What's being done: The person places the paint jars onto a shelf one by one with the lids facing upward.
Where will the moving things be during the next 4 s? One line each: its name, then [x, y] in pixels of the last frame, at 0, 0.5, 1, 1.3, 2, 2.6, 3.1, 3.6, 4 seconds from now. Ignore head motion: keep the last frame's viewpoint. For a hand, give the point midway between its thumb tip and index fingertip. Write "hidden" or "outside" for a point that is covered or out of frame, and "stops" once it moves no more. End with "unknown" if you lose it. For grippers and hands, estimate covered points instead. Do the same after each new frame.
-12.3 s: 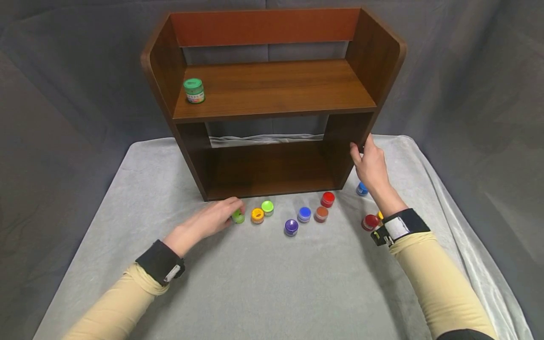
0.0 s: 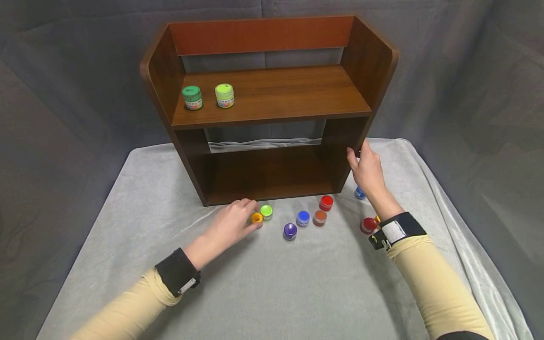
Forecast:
orange paint jar: [257, 220] [257, 220] [258, 220] [257, 220] [255, 214] [250, 198] [246, 184] [245, 174] [245, 167]
left hand: [261, 216] [261, 218] [262, 219] [262, 218] [261, 213] [257, 197] [254, 184] [253, 174] [254, 167]

